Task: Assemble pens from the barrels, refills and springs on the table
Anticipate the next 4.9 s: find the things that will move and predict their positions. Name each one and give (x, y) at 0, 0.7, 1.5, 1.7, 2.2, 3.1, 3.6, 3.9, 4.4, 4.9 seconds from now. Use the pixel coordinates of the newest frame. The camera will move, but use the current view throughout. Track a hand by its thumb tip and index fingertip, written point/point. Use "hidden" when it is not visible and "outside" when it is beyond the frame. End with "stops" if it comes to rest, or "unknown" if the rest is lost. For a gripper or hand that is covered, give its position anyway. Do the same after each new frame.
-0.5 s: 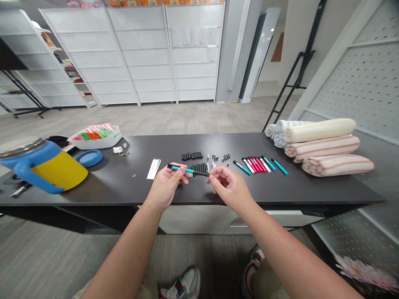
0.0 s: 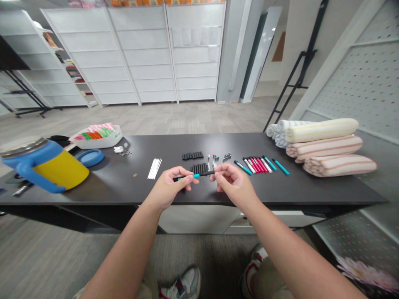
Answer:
right hand: (214, 174)/(215, 172) (212, 176)/(214, 175) (211, 177)/(212, 175) (211, 178)/(211, 176) (211, 179)/(211, 176) (210, 180)/(210, 178) (211, 177)/(213, 178) (210, 179)/(212, 178) (209, 182)/(210, 179) (208, 184)/(210, 180)

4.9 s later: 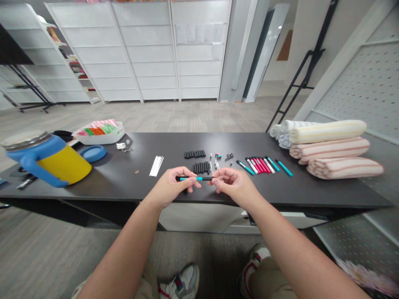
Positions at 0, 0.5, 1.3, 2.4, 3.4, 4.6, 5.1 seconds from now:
teal pen with black grip: (196, 179) (196, 178) (192, 173) (187, 178) stops
left hand: (197, 178)/(194, 179) (198, 178)/(195, 177) (193, 173)/(193, 172) (191, 168)/(190, 176) (191, 168)/(191, 176) (194, 170)/(192, 177) (195, 170)/(192, 177)
right hand: (211, 182)/(212, 179) (210, 182)/(209, 177) (204, 189)/(206, 190) (228, 165)/(221, 162) (228, 165)/(222, 163) (227, 160)/(222, 159) (231, 155)/(234, 155)

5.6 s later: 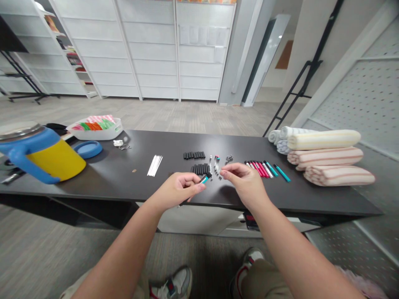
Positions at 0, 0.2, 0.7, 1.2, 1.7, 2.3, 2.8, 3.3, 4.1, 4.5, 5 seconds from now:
teal pen with black grip: (200, 184) (203, 187) (204, 189) (205, 191) (205, 192) (205, 192) (205, 191) (205, 191) (206, 192) (200, 185) (196, 187)
left hand: (205, 186)/(200, 192) (208, 191)/(202, 195) (209, 193)/(203, 198) (207, 195)/(199, 202) (208, 198)/(199, 203) (209, 198)/(199, 202) (209, 197)/(199, 201) (208, 197)/(199, 201) (209, 198)/(200, 202) (205, 185)/(206, 192) (203, 180)/(204, 190)
right hand: (220, 173)/(221, 171) (218, 178)/(218, 175) (217, 181)/(216, 178) (214, 185)/(214, 184) (216, 180)/(219, 193) (215, 180)/(221, 194) (215, 180)/(222, 193) stops

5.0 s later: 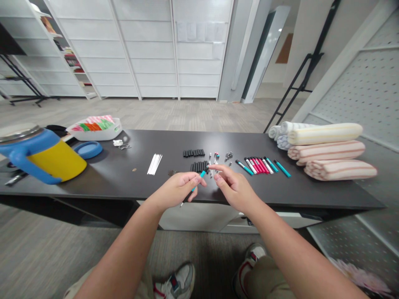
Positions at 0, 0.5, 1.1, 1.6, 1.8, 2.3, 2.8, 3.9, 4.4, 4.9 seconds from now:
teal pen with black grip: (196, 184) (196, 185) (193, 180) (191, 172) (187, 166) (187, 164) (190, 166) stops
left hand: (202, 178)/(204, 187) (202, 176)/(205, 186) (198, 170)/(202, 178) (193, 164)/(195, 171) (189, 160)/(190, 166) (187, 161)/(188, 161) (193, 166)/(192, 165) stops
right hand: (214, 178)/(208, 170) (213, 180)/(207, 167) (233, 165)/(230, 161) (231, 166)/(230, 165) (227, 167)/(226, 167) (210, 175)/(211, 173) (209, 177)/(210, 177) (208, 179)/(205, 185) (207, 178)/(209, 180) (206, 181)/(204, 185)

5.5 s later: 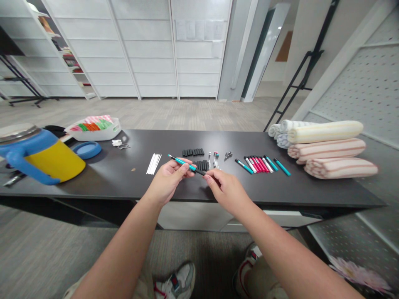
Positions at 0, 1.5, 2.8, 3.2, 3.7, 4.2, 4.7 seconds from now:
teal pen with black grip: (188, 165) (187, 167) (111, 163) (109, 166) (104, 170) stops
teal pen barrel: (244, 166) (244, 166) (244, 166) (244, 166) (243, 167) (245, 161) (201, 179)
left hand: (191, 165)/(191, 164) (188, 166)/(191, 164) (112, 165)/(109, 161) (120, 159)/(119, 158) (165, 163)/(166, 164) (166, 164)/(167, 165) (195, 187)/(191, 173)
right hand: (206, 179)/(205, 181) (205, 181)/(201, 189) (202, 187)/(206, 196) (201, 187)/(205, 195) (242, 165)/(242, 163) (245, 162)/(246, 163) (205, 183)/(203, 180)

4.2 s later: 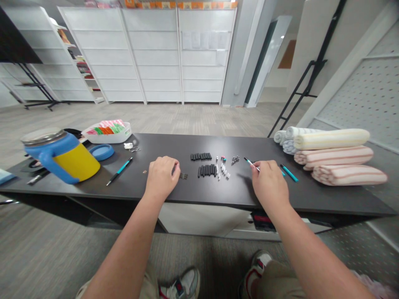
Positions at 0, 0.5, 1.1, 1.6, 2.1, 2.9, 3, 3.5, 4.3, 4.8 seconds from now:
teal pen barrel: (252, 165) (212, 181) (195, 167) (196, 169) (197, 169) stops
left hand: (177, 166)/(178, 168) (206, 189)/(202, 175) (196, 172)/(198, 170) (195, 173)/(195, 175) (196, 173)/(197, 174) stops
right hand: (253, 167)/(254, 167) (214, 186)/(212, 183) (232, 173)/(231, 172) (230, 177)/(232, 178) (226, 175)/(225, 177) stops

